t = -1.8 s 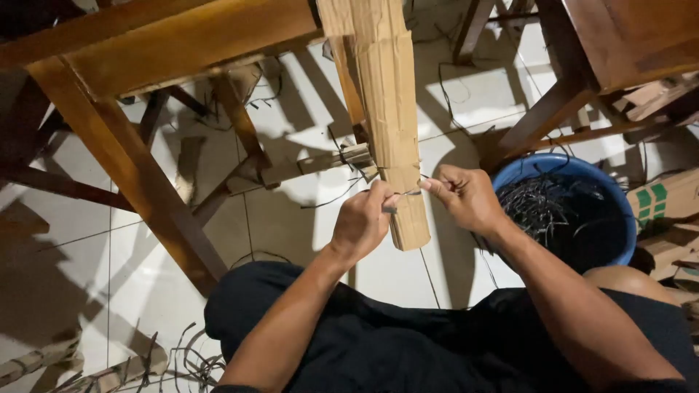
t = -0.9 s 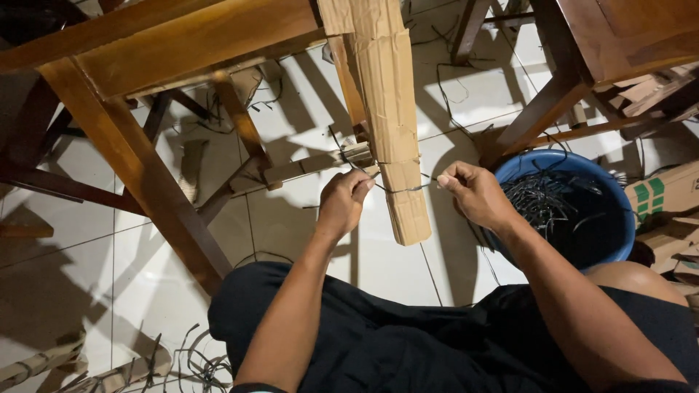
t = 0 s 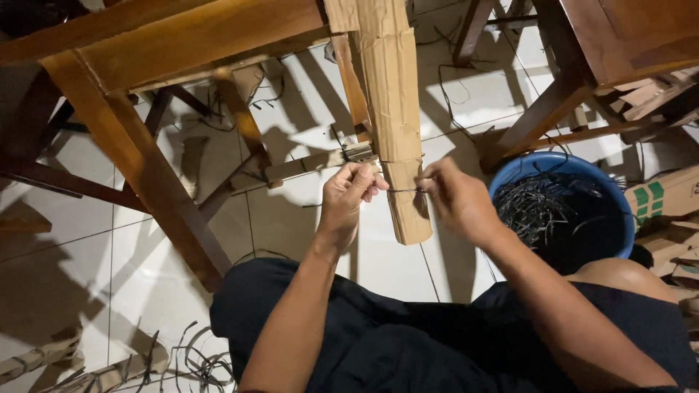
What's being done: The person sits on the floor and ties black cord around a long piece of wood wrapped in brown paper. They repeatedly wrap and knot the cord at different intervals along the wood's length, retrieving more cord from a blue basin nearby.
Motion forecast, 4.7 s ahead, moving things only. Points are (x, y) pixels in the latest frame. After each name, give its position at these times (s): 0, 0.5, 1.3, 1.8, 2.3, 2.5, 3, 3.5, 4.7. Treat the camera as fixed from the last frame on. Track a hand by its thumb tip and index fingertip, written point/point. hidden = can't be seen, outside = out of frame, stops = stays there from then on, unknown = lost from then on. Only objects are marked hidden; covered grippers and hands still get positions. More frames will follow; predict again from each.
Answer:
left hand: (369, 165)/(371, 178) (382, 160)/(388, 161) (396, 181)/(395, 186) (402, 181)/(403, 181) (409, 186)/(410, 189) (406, 185)/(407, 187) (401, 186)/(403, 186) (395, 196)/(385, 178) (403, 195)/(401, 191)
right hand: (422, 184)/(424, 177) (399, 192)/(419, 197) (406, 194)/(419, 194) (426, 196)/(431, 200) (421, 170)/(412, 172) (425, 183)/(422, 166) (414, 187)/(421, 181) (411, 200)/(404, 190) (407, 190)/(414, 195)

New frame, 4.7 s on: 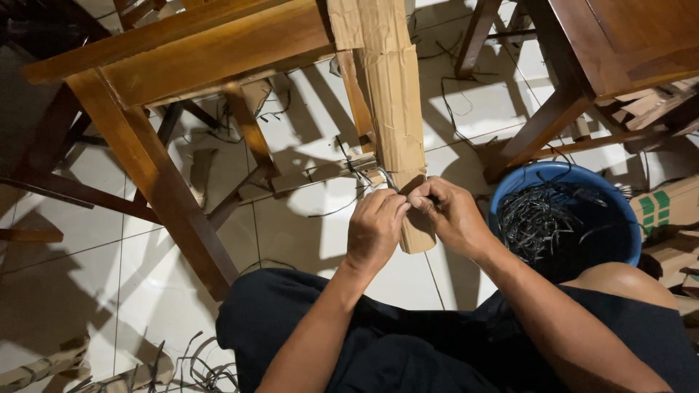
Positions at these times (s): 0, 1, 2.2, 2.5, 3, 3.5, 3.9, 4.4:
brown cardboard wrap: (395, 115) (395, 121) (387, 102) (391, 105) (388, 97) (384, 96) (385, 97) (388, 100)
left hand: (408, 203)/(405, 199) (397, 224)/(404, 232) (356, 112)/(365, 120) (357, 124)/(364, 124) (420, 139)/(369, 113) (408, 111)/(394, 115) (411, 138)/(400, 121) (414, 129)/(412, 125)
right hand: (411, 198)/(419, 203) (429, 207)/(412, 225) (413, 88)/(399, 64) (417, 91)/(396, 102) (409, 89)/(395, 93) (395, 97)/(394, 75) (410, 98)/(398, 89) (537, 229)/(533, 233)

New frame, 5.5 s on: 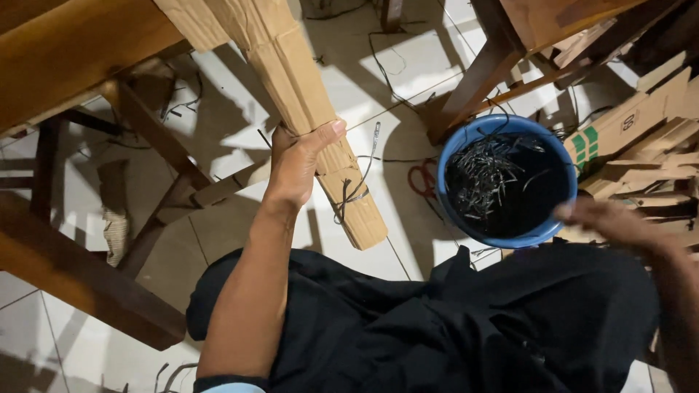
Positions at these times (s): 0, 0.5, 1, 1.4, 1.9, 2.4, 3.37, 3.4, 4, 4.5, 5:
black plastic cord: hidden hidden (467, 156) (493, 115) (585, 51) (450, 79) (331, 77) (332, 78) (332, 78) (311, 81) (316, 94)
brown cardboard wrap: (303, 100) (310, 52) (272, 66) (259, 93) (241, 90) (246, 74) (220, 65) stops
left hand: (343, 122)/(323, 116) (346, 117)/(328, 110) (347, 115)/(327, 102) (345, 112)/(327, 98) (323, 108)/(320, 85) (295, 104)/(304, 100) (277, 97)/(293, 88) (278, 100)/(291, 90) (263, 89)/(262, 87) (308, 92)/(311, 81) (299, 94)/(312, 89)
right hand: (596, 199)/(584, 206) (453, 166)/(458, 167) (467, 152)/(459, 152) (504, 117)/(499, 126) (608, 47)/(600, 78) (466, 62)/(461, 87) (310, 75)/(304, 98) (311, 75)/(306, 99) (339, 81)/(339, 92) (323, 100)/(334, 110) (332, 56)/(316, 55)

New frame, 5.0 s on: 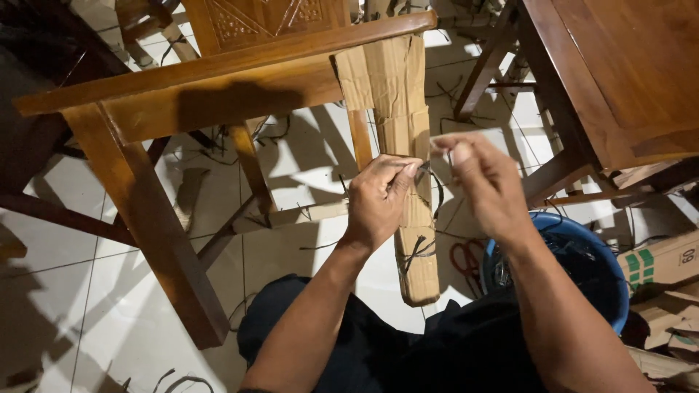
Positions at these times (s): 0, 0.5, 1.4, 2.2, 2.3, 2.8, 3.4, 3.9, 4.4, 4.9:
black plastic cord: (426, 170) (404, 157) (397, 164) (407, 158) (407, 163) (407, 164) (412, 164) (412, 165) (417, 164) (424, 155)
left hand: (411, 166)/(420, 165) (403, 156)/(407, 162) (385, 149)/(383, 141) (409, 177)/(408, 173) (405, 175)/(405, 172) (379, 170)/(382, 176) (362, 149)/(371, 168) (369, 140)/(377, 164) (386, 148)/(391, 153) (414, 163)/(421, 158)
right hand: (454, 148)/(435, 142) (428, 166)/(422, 160) (412, 191)/(407, 183) (419, 166)/(418, 173) (425, 164)/(421, 166) (448, 145)/(446, 169) (466, 135)/(458, 160) (465, 107)/(457, 135) (480, 124)/(469, 150) (446, 133)/(433, 160)

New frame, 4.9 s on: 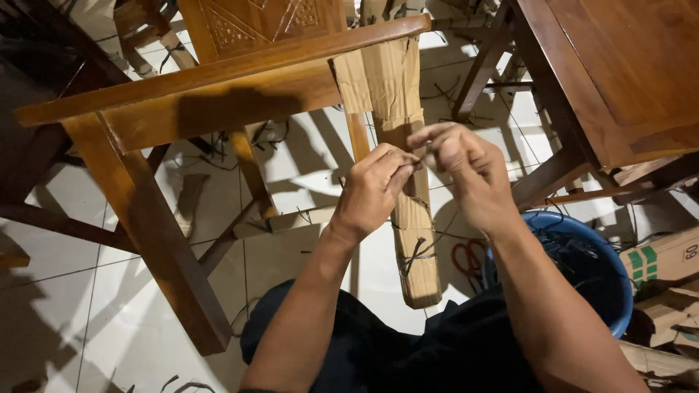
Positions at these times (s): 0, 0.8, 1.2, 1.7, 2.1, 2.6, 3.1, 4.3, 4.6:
black plastic cord: (422, 157) (405, 154) (388, 147) (393, 165) (391, 171) (401, 169) stops
left hand: (412, 165)/(419, 160) (403, 155)/(399, 154) (388, 159)/(378, 140) (385, 173)/(363, 136) (380, 176)/(384, 164) (403, 177)/(399, 171) (403, 172)/(402, 171) (370, 163)/(373, 165) (364, 167)/(367, 167)
right hand: (442, 135)/(431, 162) (415, 166)/(415, 158) (403, 179)/(397, 152) (411, 182)/(400, 163) (416, 184)/(411, 175) (407, 168)/(415, 172) (406, 165)/(416, 175) (453, 132)/(448, 152) (449, 129)/(444, 146)

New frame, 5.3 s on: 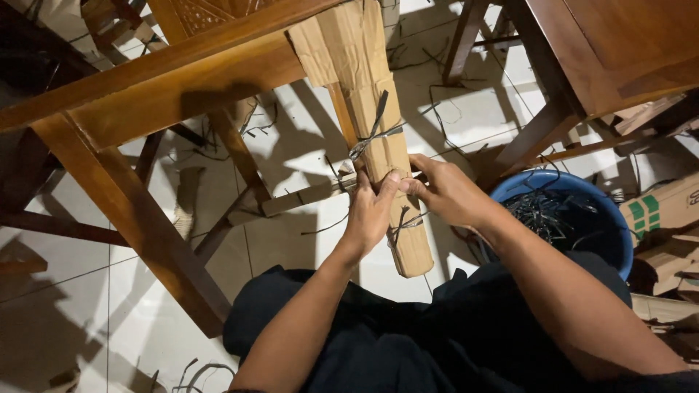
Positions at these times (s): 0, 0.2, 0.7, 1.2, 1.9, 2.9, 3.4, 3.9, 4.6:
black plastic cord: hidden hidden hidden hidden (544, 172) (541, 173) (578, 174) (475, 158) (414, 157)
brown cardboard wrap: (378, 129) (382, 129) (395, 136) (391, 132) (380, 131) (371, 135) (375, 131) stops
left hand: (397, 172)/(378, 169) (402, 165)/(386, 164) (410, 157)/(397, 156) (404, 161)/(394, 164) (403, 164)/(400, 165) (401, 166)/(391, 168) (396, 168)/(397, 165) (366, 151)/(385, 160) (354, 169)/(364, 172)
right hand: (397, 183)/(395, 161) (398, 184)/(393, 166) (406, 185)/(402, 164) (435, 205)/(426, 206) (549, 186)/(543, 182) (543, 178)/(541, 174) (587, 155)/(578, 155) (488, 164)/(488, 143) (389, 172)/(381, 162)

